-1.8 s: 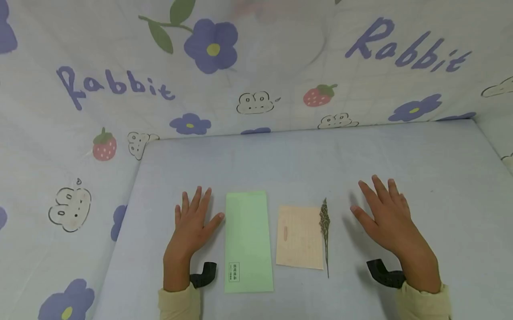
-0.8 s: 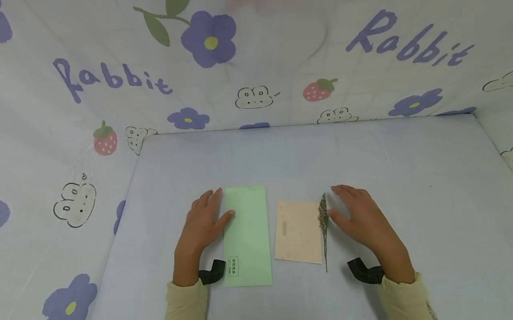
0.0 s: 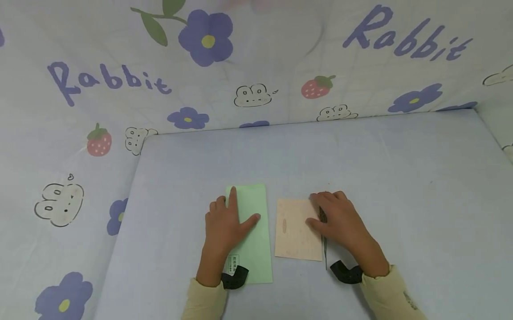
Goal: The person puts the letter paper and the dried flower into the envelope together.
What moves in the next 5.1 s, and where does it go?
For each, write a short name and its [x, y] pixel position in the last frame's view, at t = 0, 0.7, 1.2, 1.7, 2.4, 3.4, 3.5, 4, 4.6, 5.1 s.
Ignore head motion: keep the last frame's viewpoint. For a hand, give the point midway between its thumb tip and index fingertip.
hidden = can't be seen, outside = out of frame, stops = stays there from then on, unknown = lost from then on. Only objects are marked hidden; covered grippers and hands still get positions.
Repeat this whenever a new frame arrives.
peach letter paper: [299, 229] [299, 229] [300, 229] [298, 227] [300, 225] [315, 200] [316, 196] [313, 188] [308, 187] [306, 189]
left hand: [251, 197] [260, 201] [259, 204] [258, 207] [257, 206] [256, 206] [257, 206] [261, 209] [265, 211] [267, 211]
right hand: [310, 205] [309, 206] [309, 206] [315, 203] [319, 202] [339, 187] [340, 184] [337, 178] [333, 179] [331, 179]

